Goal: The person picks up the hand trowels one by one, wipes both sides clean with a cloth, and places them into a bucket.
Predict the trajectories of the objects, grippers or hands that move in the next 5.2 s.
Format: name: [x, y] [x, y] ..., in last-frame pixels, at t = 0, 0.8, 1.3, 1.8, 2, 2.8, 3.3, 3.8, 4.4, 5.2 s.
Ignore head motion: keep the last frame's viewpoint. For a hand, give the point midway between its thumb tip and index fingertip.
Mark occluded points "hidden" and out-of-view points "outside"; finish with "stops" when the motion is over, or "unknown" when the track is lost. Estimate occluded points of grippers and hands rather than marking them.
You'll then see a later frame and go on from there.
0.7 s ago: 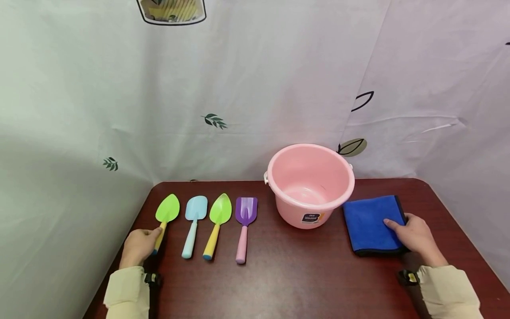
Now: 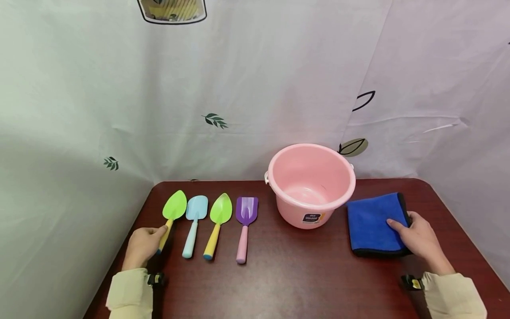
green trowel with yellow handle: [171, 220] [184, 222] [194, 223] [205, 225] [211, 227] [227, 233] [237, 237] [247, 242] [256, 248] [266, 253]
blue cloth with black trim: [379, 225] [382, 226] [379, 230] [374, 237] [370, 240] [360, 245] [356, 245] [349, 245] [342, 244] [329, 237]
left hand: [156, 232] [170, 234] [183, 236] [194, 238] [199, 240] [215, 248] [225, 252] [234, 257] [242, 263] [248, 267]
right hand: [400, 218] [399, 218] [393, 223] [385, 227] [380, 230] [368, 235] [362, 236] [354, 237] [350, 237] [341, 238]

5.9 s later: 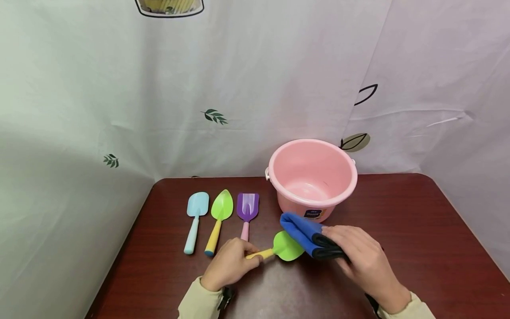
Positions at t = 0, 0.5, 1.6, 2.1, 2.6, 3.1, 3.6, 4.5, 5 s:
blue cloth with black trim: [315, 239] [308, 246] [307, 256] [307, 257] [307, 257] [309, 256] [313, 253] [317, 252] [321, 252]
right hand: [325, 243] [313, 251] [297, 272] [296, 272] [298, 271] [300, 268] [306, 267] [313, 260] [316, 259]

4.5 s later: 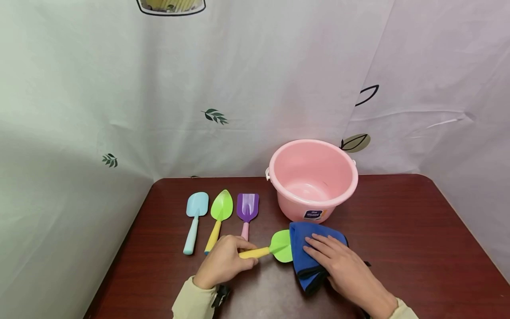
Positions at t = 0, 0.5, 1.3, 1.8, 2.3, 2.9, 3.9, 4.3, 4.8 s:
blue cloth with black trim: [318, 253] [321, 253] [324, 248] [315, 248] [306, 254] [307, 256] [309, 254] [314, 252] [318, 251]
right hand: [314, 261] [317, 260] [324, 255] [316, 256] [305, 262] [300, 264] [302, 262] [310, 260] [315, 259]

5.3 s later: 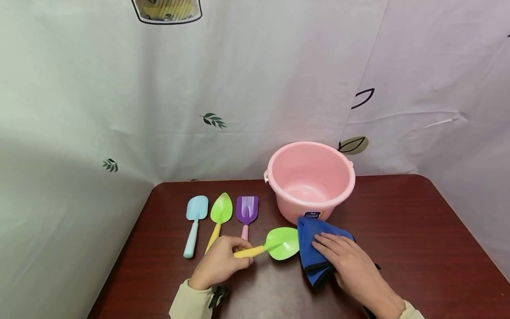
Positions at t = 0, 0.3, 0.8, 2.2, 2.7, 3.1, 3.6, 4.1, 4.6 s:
green trowel with yellow handle: [265, 248] [264, 247] [264, 244] [276, 250] stops
blue cloth with black trim: [325, 249] [325, 247] [325, 245] [311, 249] [304, 253] [302, 256] [303, 256] [307, 254] [312, 253]
left hand: [248, 260] [246, 259] [251, 253] [261, 258] [264, 257] [266, 257] [266, 257] [264, 258] [259, 257]
right hand: [322, 256] [327, 253] [330, 250] [316, 252] [305, 256] [298, 264] [301, 266] [308, 263] [315, 260]

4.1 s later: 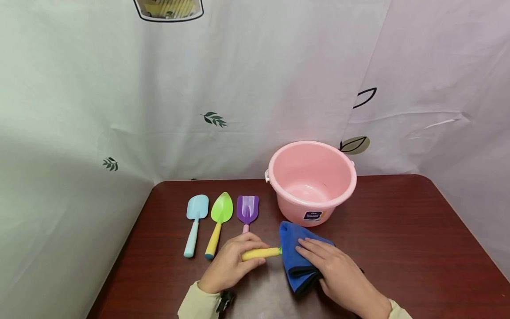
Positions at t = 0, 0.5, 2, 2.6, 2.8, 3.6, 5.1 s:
green trowel with yellow handle: [278, 251] [275, 250] [274, 248] [279, 248] [279, 249] [279, 247] [269, 243]
blue cloth with black trim: [308, 254] [313, 253] [312, 250] [307, 252] [306, 253] [308, 253] [319, 251]
left hand: [265, 258] [260, 257] [258, 256] [265, 256] [266, 256] [265, 254] [253, 252]
right hand: [309, 263] [316, 260] [320, 254] [310, 257] [307, 261] [308, 264] [322, 261]

